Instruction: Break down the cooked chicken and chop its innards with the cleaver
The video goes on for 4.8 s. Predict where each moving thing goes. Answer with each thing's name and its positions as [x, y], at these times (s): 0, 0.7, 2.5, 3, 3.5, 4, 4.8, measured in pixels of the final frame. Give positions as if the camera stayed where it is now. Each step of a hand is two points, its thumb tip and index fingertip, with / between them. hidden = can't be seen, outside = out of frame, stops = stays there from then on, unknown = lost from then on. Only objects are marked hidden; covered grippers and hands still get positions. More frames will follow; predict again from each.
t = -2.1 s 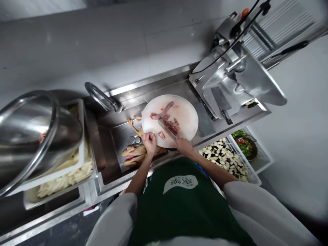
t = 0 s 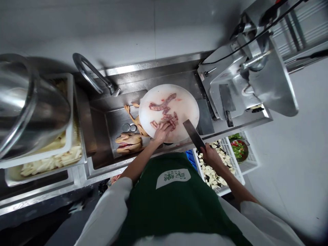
steel cleaver: [193, 134] [166, 124] [165, 136] [167, 128] stops
short reddish meat piece: [153, 106] [153, 106] [153, 106] [155, 105] [159, 130] [160, 131] [155, 132]
left hand: [167, 131]/[171, 128] [144, 142]/[145, 141] [165, 112]/[167, 111] [162, 109]/[161, 108] [159, 130]/[159, 129] [160, 129]/[161, 129] [157, 132]/[158, 131]
right hand: [202, 148]/[201, 148] [175, 136]/[176, 135] [175, 141]/[175, 139] [178, 137]/[178, 136] [175, 137]/[176, 136] [175, 139]/[176, 136] [177, 137]/[179, 137]

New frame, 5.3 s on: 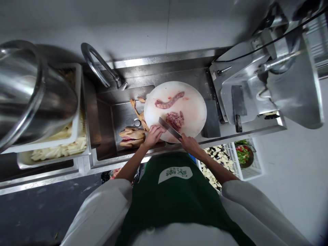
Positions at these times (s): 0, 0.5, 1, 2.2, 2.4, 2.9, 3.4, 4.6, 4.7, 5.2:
steel cleaver: [170, 129] [174, 126] [171, 130] [172, 129] [167, 126] [166, 126] [169, 131] [165, 128] [164, 127] [163, 118]
short reddish meat piece: [160, 131] [166, 127] [166, 130] [165, 132] [165, 132] [164, 132] hidden [164, 131] stops
left hand: [162, 132]/[165, 131] [167, 130]/[168, 130] [165, 134]/[166, 131] [166, 132]/[167, 132] [166, 132]/[168, 131] [166, 132]/[167, 132] [187, 110]/[184, 92] [176, 99]/[178, 78] [158, 99]/[158, 84] [122, 148]/[122, 149]
right hand: [180, 139]/[182, 138] [183, 138]/[185, 137] [182, 141]/[182, 139] [183, 140]/[184, 139] [178, 137]/[178, 135] [175, 138]/[176, 137] [174, 139]/[175, 137] [175, 141]/[173, 135] [174, 140]/[173, 135] [173, 135]/[175, 133]

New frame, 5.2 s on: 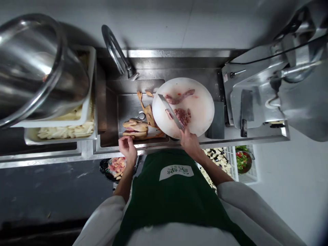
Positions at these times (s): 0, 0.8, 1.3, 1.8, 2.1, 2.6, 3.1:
steel cleaver: [171, 112] [180, 127] [197, 124] [176, 126] [178, 122] [173, 122] [161, 111]
short reddish meat piece: [169, 115] [166, 124] [172, 116] [154, 106] [166, 125] stops
left hand: [129, 137]/[129, 138] [167, 125]/[169, 125] [173, 120]/[176, 121] [160, 106]/[159, 104] [167, 129]/[169, 128] [160, 128]/[162, 127] [147, 133]/[148, 132]
right hand: [180, 130]/[181, 129] [189, 140]/[189, 140] [202, 140]/[203, 139] [185, 138]/[186, 138] [185, 135]/[185, 134] [182, 136]/[182, 134] [165, 124]/[168, 125]

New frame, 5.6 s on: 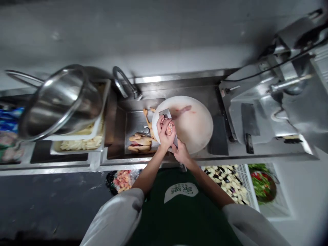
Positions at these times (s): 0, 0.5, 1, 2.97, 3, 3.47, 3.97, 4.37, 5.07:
steel cleaver: [167, 119] [19, 99] [149, 125] [200, 133] [199, 130] [173, 119] [181, 124] [176, 116] [168, 123]
long curved poultry neck: [181, 111] [181, 111] [181, 111] hidden hidden [173, 131] [173, 131] [174, 130] [165, 134]
pile of chopped meat pieces: [169, 128] [53, 109] [67, 104] hidden hidden hidden hidden hidden hidden
left hand: [173, 127]/[171, 119] [2, 87]/[3, 85] [56, 94]/[52, 94] unknown
right hand: [172, 144]/[171, 142] [50, 120]/[53, 119] [146, 144]/[154, 145] [207, 147]/[206, 148] [204, 145]/[204, 146] [185, 132]/[185, 132] [190, 136]/[191, 137] [185, 130]/[184, 130] [177, 137]/[178, 136]

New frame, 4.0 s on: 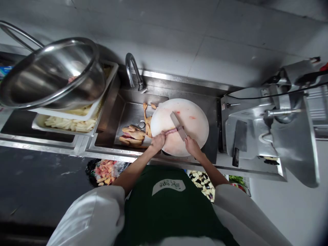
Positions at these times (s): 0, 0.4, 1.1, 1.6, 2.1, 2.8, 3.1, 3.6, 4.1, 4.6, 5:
steel cleaver: [178, 126] [175, 117] [167, 122] [168, 127] [169, 122] [161, 125] [167, 113] [169, 140] [183, 131] [179, 134] [180, 134]
long curved poultry neck: [170, 131] [171, 131] [162, 133] [162, 137] [163, 136] [159, 139] [161, 137] [158, 139] [168, 139] [173, 135] [172, 138]
left hand: [164, 136]/[162, 134] [166, 135]/[163, 135] [158, 141]/[157, 140] [158, 141]/[157, 142] [158, 143]/[157, 143] [158, 143]/[158, 141] [158, 142]/[158, 140] [158, 141]/[157, 139] [163, 141]/[167, 141] [174, 137]/[171, 136] [176, 141]/[177, 138]
right hand: [185, 140]/[185, 140] [181, 132]/[180, 132] [173, 138]/[173, 137] [176, 141]/[175, 139] [174, 135]/[174, 133] [168, 142]/[169, 142] [172, 138]/[173, 136] [174, 154]/[175, 154] [188, 146]/[188, 146] [183, 150]/[183, 150] [184, 149]/[184, 150]

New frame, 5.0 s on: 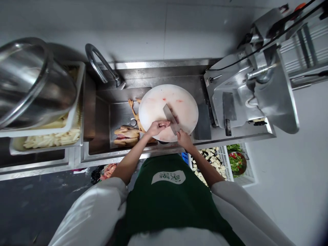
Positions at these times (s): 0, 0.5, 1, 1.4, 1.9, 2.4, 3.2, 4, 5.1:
steel cleaver: [171, 120] [170, 119] [164, 121] [164, 122] [164, 123] [168, 127] [157, 115] [159, 118] [162, 124]
long curved poultry neck: [163, 124] [160, 123] [160, 124] [160, 124] [160, 124] [155, 115] [158, 123] stops
left hand: [168, 127]/[168, 124] [165, 124]/[161, 118] [160, 125]/[162, 124] [160, 124]/[162, 124] [160, 124]/[162, 124] [164, 88]/[163, 75] [158, 123]/[159, 123] [159, 125]/[160, 125] [176, 100]/[179, 85]
right hand: [178, 133]/[178, 134] [178, 133]/[177, 134] [174, 135]/[175, 136] [173, 136]/[173, 138] [173, 136]/[174, 137] [175, 137]/[175, 138] [166, 127]/[168, 129] [168, 133]/[170, 134] [166, 131]/[167, 131]

